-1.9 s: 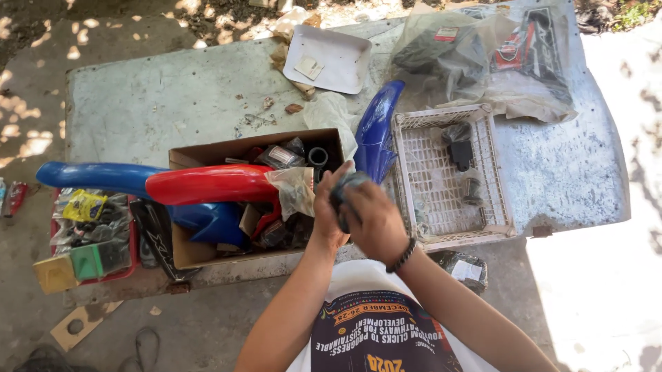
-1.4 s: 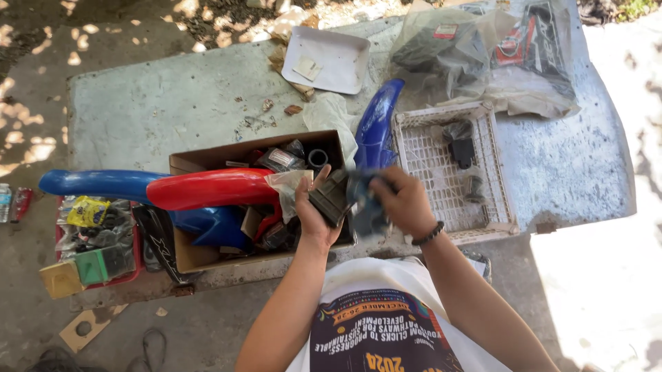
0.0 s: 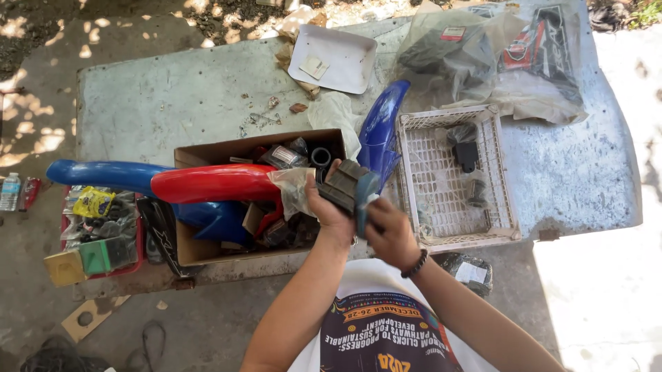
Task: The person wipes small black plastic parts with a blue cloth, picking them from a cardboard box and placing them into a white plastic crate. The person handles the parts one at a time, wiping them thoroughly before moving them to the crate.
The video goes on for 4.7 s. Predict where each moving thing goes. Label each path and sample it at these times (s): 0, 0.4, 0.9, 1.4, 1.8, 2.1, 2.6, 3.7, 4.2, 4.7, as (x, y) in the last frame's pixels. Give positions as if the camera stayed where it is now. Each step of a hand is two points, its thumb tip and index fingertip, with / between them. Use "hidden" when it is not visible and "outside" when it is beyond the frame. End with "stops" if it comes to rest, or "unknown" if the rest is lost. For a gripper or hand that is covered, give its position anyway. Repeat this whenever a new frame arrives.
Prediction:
blue cloth: (365, 198) (366, 226) (367, 215) (360, 212) (358, 200) (354, 205) (355, 211) (352, 196) (353, 203) (354, 215)
ribbed black plastic part: (342, 187) (333, 188) (333, 186) (338, 187) (342, 197) (343, 198) (348, 195) (353, 197) (351, 199) (350, 202)
left hand: (307, 175)/(337, 161) (298, 179)/(325, 163) (296, 179)/(322, 163) (304, 179)/(328, 165) (315, 181)/(337, 164) (318, 183)/(338, 166) (328, 182)/(345, 162) (339, 184)/(348, 161) (333, 178)/(349, 161) (326, 180)/(347, 170)
right hand: (365, 224)/(355, 214) (378, 220)/(364, 212) (383, 206)/(367, 199) (362, 221)/(353, 216) (360, 213)/(357, 209) (361, 218)/(352, 211) (369, 219)/(355, 208) (356, 219)/(348, 208) (359, 223)/(346, 211) (363, 227)/(347, 224)

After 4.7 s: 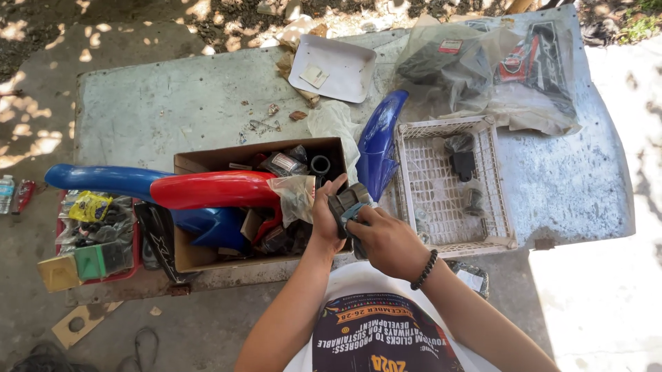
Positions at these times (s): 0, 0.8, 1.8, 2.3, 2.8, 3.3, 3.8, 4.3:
blue cloth: (353, 217) (358, 217) (364, 220) (360, 212) (352, 210) (362, 208) (384, 205) (351, 207)
ribbed black plastic part: (349, 205) (356, 205) (358, 203) (360, 203) (350, 205) (343, 204) (345, 196) (334, 184)
left hand: (326, 182)/(346, 173) (334, 180)/(353, 173) (335, 180)/(354, 174) (343, 181)/(365, 177) (335, 181)/(354, 176) (313, 181)/(341, 179) (308, 174)/(342, 165) (299, 177)/(328, 161)
right hand: (362, 230)/(346, 226) (367, 226)/(350, 224) (373, 234)/(356, 225) (370, 220)/(358, 212) (363, 216)/(350, 213) (375, 222)/(362, 219) (396, 208)/(386, 191) (357, 223)/(346, 216)

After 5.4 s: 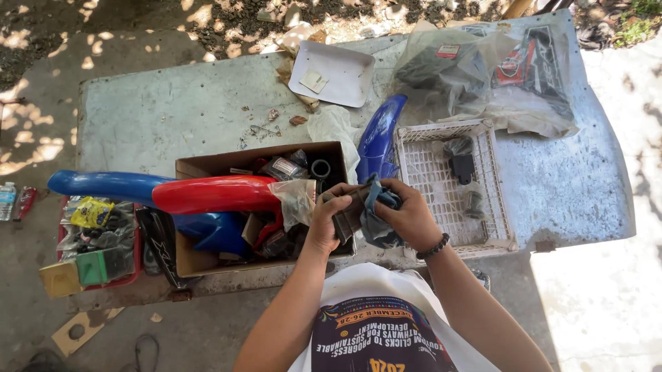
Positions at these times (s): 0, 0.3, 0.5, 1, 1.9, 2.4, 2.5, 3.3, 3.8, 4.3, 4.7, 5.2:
blue cloth: (380, 212) (385, 208) (391, 202) (396, 206) (378, 209) (357, 207) (362, 204) (349, 208) (375, 204) (366, 214) (366, 228) (353, 236)
ribbed black plastic part: (350, 210) (358, 208) (363, 207) (366, 207) (351, 204) (336, 209) (337, 210) (336, 216) (352, 209) (350, 214) (344, 203) (321, 180)
left hand: (347, 200)/(357, 190) (373, 222)/(371, 198) (379, 219)/(373, 202) (379, 215)/(372, 212) (366, 205)/(360, 202) (342, 203)/(341, 203) (340, 203)/(339, 205) (348, 226)/(346, 217) (360, 223)/(354, 216) (361, 226)/(356, 220) (344, 208)/(328, 200) (338, 212)/(344, 218)
right hand: (371, 203)/(375, 184) (388, 198)/(380, 194) (388, 195)/(383, 192) (406, 179)/(398, 206) (375, 203)/(374, 203) (360, 189)/(360, 207) (368, 182)/(360, 199) (350, 190)/(349, 208) (379, 181)/(374, 189) (367, 206)/(369, 204) (357, 219)/(364, 212) (348, 219)/(348, 216)

